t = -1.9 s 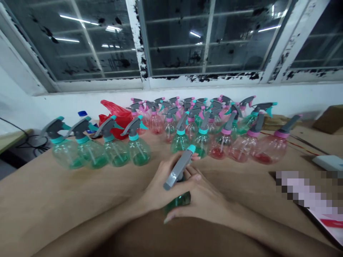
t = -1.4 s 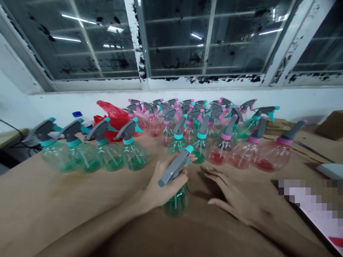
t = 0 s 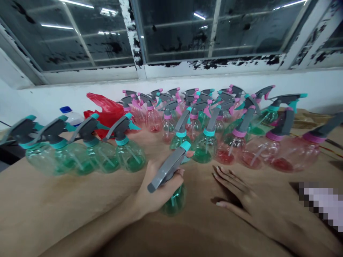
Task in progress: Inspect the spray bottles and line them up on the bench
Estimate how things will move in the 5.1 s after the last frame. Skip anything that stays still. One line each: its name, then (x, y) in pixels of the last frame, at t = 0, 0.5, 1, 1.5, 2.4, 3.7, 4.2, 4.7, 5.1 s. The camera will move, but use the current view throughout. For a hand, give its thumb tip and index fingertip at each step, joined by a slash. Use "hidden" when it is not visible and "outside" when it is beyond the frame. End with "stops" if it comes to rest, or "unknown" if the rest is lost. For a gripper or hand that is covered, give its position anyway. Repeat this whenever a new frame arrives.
left hand: (180, 172)/(187, 168) (181, 172)/(190, 158) (179, 173)/(190, 158) (179, 175)/(189, 168) (180, 172)/(189, 167) unknown

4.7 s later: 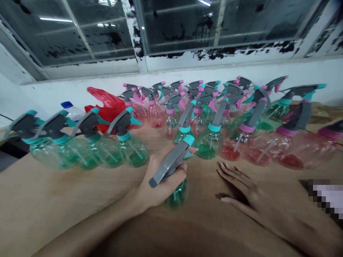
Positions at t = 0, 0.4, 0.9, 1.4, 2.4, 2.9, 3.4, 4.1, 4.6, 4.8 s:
left hand: (183, 166)/(191, 160) (183, 166)/(189, 164) (183, 173)/(195, 166) (182, 171)/(191, 168) (181, 169)/(193, 154) (183, 170)/(194, 157) (181, 171)/(190, 165) (184, 163)/(190, 150) (191, 161)/(191, 149) (193, 164)/(187, 147)

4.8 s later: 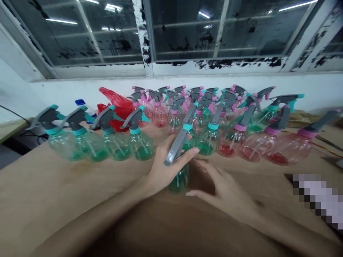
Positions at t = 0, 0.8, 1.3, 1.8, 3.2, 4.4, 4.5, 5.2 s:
green spray bottle with grey trigger head: (178, 163) (165, 144) (162, 136) (162, 132) stops
green spray bottle with grey trigger head: (188, 124) (188, 124) (188, 124) (188, 124) (188, 148) (193, 167) stops
left hand: (196, 150)/(191, 139) (155, 176)/(150, 152) (155, 188)/(154, 165) (160, 174)/(161, 162) (184, 155)/(178, 141) (199, 157)/(211, 149) stops
right hand: (193, 191)/(193, 160) (161, 153)/(170, 135) (156, 145)/(167, 129) (183, 139)/(186, 133) (181, 156)/(193, 143) (215, 193)/(210, 166) (215, 194)/(210, 166) (217, 188)/(212, 168)

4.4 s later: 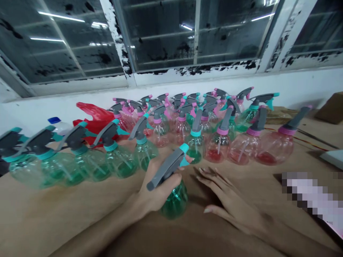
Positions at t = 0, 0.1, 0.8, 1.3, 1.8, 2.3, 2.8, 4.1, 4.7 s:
left hand: (178, 174)/(190, 162) (178, 174)/(191, 163) (178, 175)/(190, 163) (179, 175)/(193, 160) (177, 174)/(186, 172) (177, 174)/(189, 168) (179, 174)/(187, 166) (179, 174)/(186, 166) (178, 173)/(189, 162)
right hand: (205, 209)/(198, 177) (205, 210)/(198, 178) (208, 202)/(201, 179) stops

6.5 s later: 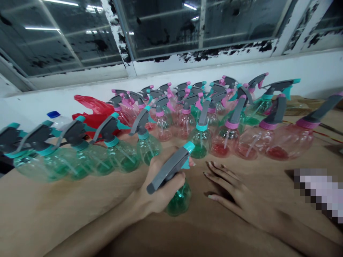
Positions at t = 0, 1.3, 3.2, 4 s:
left hand: (180, 173)/(192, 167) (183, 170)/(185, 172) unknown
right hand: (214, 196)/(206, 174) (214, 197)/(207, 174) (213, 197)/(206, 174) (175, 211)/(182, 172)

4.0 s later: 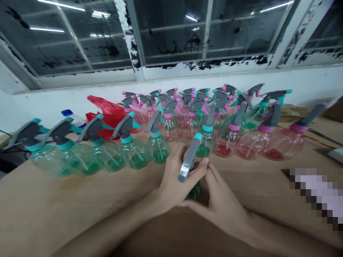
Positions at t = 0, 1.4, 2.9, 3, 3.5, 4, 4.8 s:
green spray bottle with grey trigger head: (191, 173) (180, 137) (182, 133) stops
green spray bottle with grey trigger head: (207, 133) (207, 133) (208, 148) (208, 156) (189, 182) (183, 180) (184, 178)
left hand: (204, 161)/(197, 160) (200, 184)/(202, 178) (198, 161)/(197, 155) (201, 162)/(195, 146) (200, 173)/(206, 153) (190, 165)/(201, 156) (191, 169)/(206, 159)
right hand: (187, 200)/(192, 166) (177, 146)/(184, 132) (202, 155)/(214, 146) (200, 167)/(210, 152) (176, 224)/(184, 176) (205, 205)/(204, 167) (213, 191)/(210, 164)

